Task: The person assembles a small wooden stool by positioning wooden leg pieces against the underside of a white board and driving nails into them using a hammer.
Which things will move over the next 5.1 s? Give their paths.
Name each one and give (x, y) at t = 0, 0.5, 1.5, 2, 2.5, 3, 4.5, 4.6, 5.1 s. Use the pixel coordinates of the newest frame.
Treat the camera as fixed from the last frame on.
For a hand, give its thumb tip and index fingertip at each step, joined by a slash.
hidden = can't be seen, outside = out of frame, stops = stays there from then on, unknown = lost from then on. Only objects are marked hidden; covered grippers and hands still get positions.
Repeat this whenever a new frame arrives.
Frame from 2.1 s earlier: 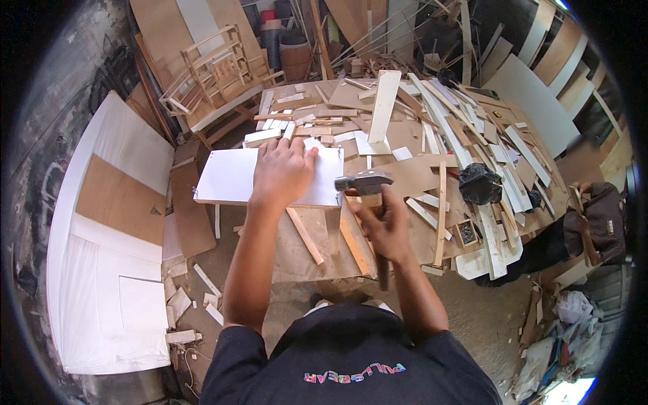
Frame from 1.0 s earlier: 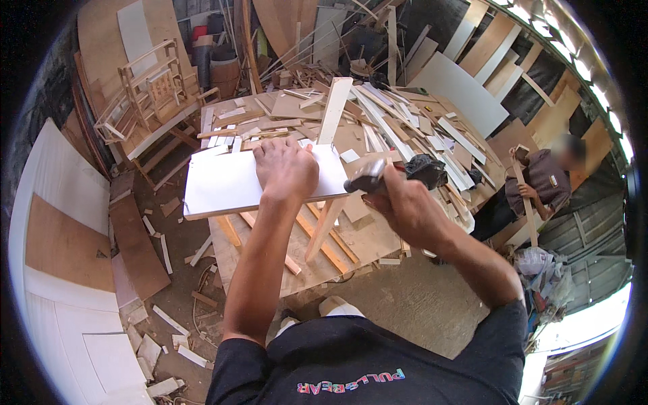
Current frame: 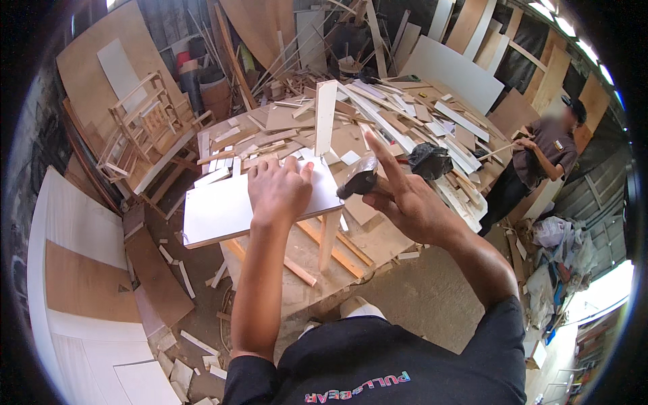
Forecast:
hammer with wooden handle: (383, 189) (379, 125) (392, 181) (409, 132) (396, 189) (392, 168) (398, 187) (398, 198) (379, 221)
left hand: (306, 165)/(290, 166) (303, 167)/(287, 168) (302, 167)/(288, 168) (299, 169)/(286, 167) (303, 168)/(290, 166) (301, 169)/(289, 167) (303, 162)/(292, 143) (311, 170)/(300, 149) (314, 200)/(299, 186)
right hand: (369, 194)/(371, 141) (364, 145)/(365, 138) (377, 189)/(380, 175) (389, 144)/(391, 135) (378, 188)/(389, 180) (375, 177)/(384, 164) (362, 191)/(372, 177) (359, 198)/(371, 180) (360, 221)/(364, 213)

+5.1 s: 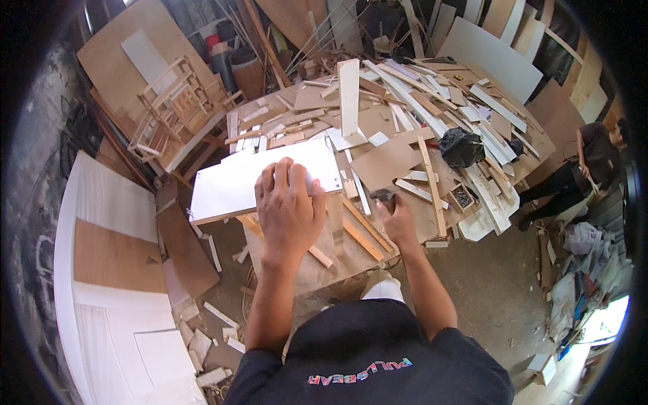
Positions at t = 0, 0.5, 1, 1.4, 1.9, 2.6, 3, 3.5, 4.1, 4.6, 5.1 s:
hammer with wooden handle: (390, 208) (391, 208) (406, 212) stops
white rectangular board: (265, 181) (270, 176) (264, 182) (260, 188) (259, 192) (258, 195) (258, 193) (258, 187) (258, 186) (262, 192) (263, 192)
orange-brown wooden leg piece: (357, 236) (357, 236) (333, 205) (346, 172) (366, 166) (344, 170) (341, 176) (347, 168) (338, 169) stops
left hand: (316, 182)/(302, 167) (330, 166)/(314, 146) (324, 171)/(306, 147) (327, 179)/(308, 153) (323, 182)/(309, 155) (314, 169)/(311, 155) (308, 165)/(308, 150) (310, 163)/(306, 146) (310, 162)/(308, 146) (312, 169)/(311, 152) (313, 170)/(311, 153)
right hand: (378, 205)/(383, 197) (383, 220)/(381, 203) (349, 242)/(344, 222) (360, 220)/(359, 200) (349, 200)/(349, 184) (322, 187)/(320, 163) (318, 187)/(313, 166) (315, 175)/(308, 158) (311, 182)/(308, 161) stops

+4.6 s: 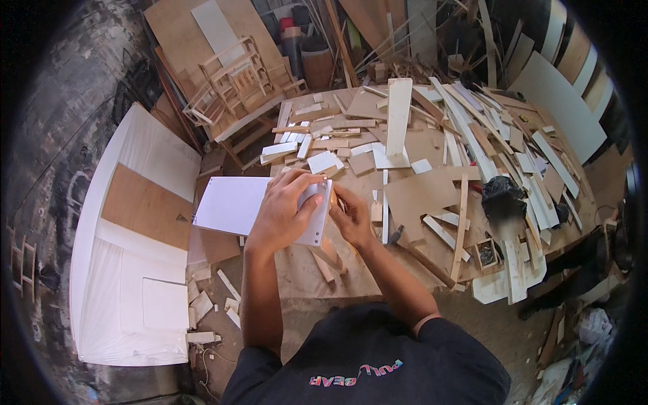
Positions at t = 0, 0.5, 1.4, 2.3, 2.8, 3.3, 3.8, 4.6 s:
left hand: (315, 197)/(320, 179) (315, 199)/(318, 181) (315, 192)/(321, 174) (313, 192)/(322, 174) (310, 186)/(319, 170) stops
right hand: (324, 204)/(326, 181) (322, 208)/(323, 185) (324, 203)/(325, 181) (321, 205)/(324, 182) (338, 215)/(343, 186) (402, 258)/(412, 241) (353, 248)/(353, 235) (337, 242)/(341, 229)

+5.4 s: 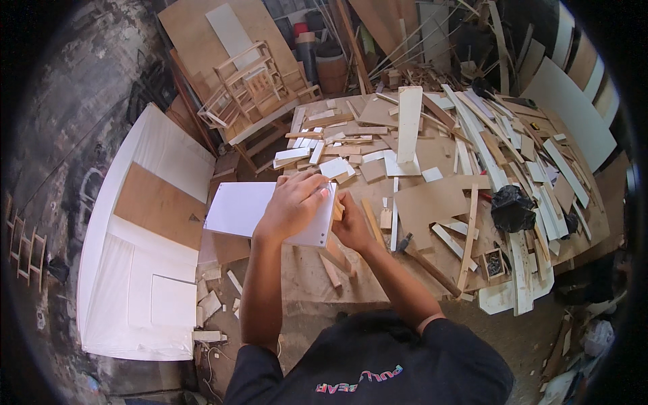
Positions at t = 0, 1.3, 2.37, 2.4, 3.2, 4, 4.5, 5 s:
orange-brown wooden leg piece: (341, 215) (345, 207) (346, 204) (347, 204) (349, 203) (350, 199) (349, 196) (347, 201)
right hand: (324, 216)/(331, 201) (329, 209)/(334, 189) (329, 206)/(334, 185) stops

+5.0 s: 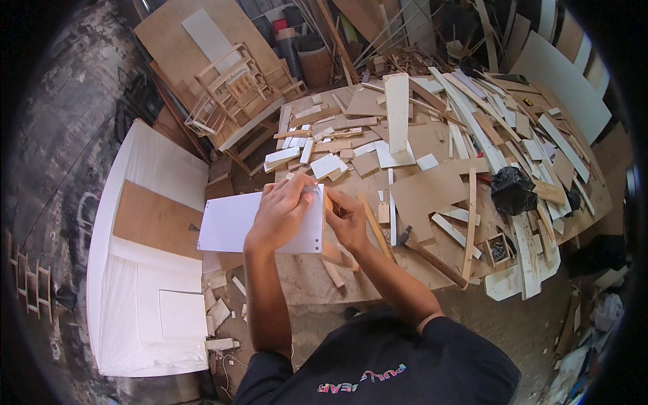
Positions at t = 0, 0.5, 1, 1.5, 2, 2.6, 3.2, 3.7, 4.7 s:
orange-brown wooden leg piece: (332, 214) (333, 212) (333, 211) (336, 212) (342, 234) (338, 230) (341, 233) (342, 230) (334, 220)
left hand: (306, 194)/(311, 186) (308, 193)/(311, 184) (309, 194)/(312, 183) (311, 192)/(319, 176) (313, 193)/(322, 179) (313, 198)/(320, 184) (314, 187)/(320, 175) (311, 187)/(319, 176) (309, 194)/(318, 181)

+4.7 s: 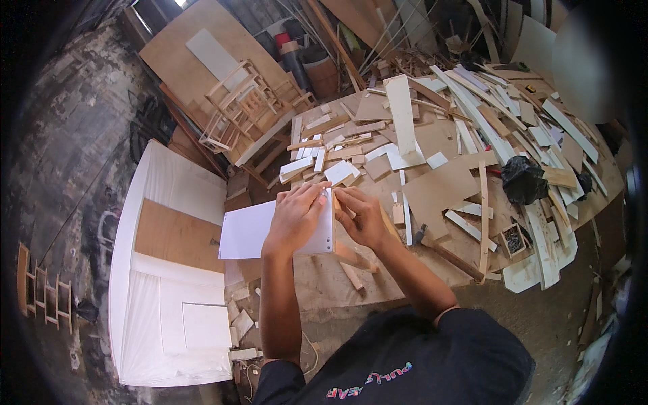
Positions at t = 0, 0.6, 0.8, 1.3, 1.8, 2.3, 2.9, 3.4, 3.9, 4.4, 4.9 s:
hammer with wooden handle: (446, 253) (446, 253) (446, 253) (444, 250) (433, 232) (356, 176) (330, 134) (344, 158) (331, 182) (319, 134) (321, 149)
left hand: (321, 198)/(328, 185) (322, 193)/(330, 182) (322, 194)/(330, 183) (322, 192)/(330, 182) (321, 188)/(329, 178) (324, 186)/(330, 179) (328, 188)/(332, 180) (328, 189)/(331, 179) (329, 187)/(331, 175) (328, 187)/(328, 173) (328, 188)/(327, 171)
right hand: (332, 212)/(334, 190) (334, 208)/(334, 185) (336, 210)/(335, 186) (422, 243)/(428, 229) (428, 234)/(434, 231) (381, 175)/(393, 168) (360, 147)/(380, 148) (368, 155)/(377, 149) (357, 155)/(376, 155) (356, 154)/(348, 131) (351, 156)/(369, 151)

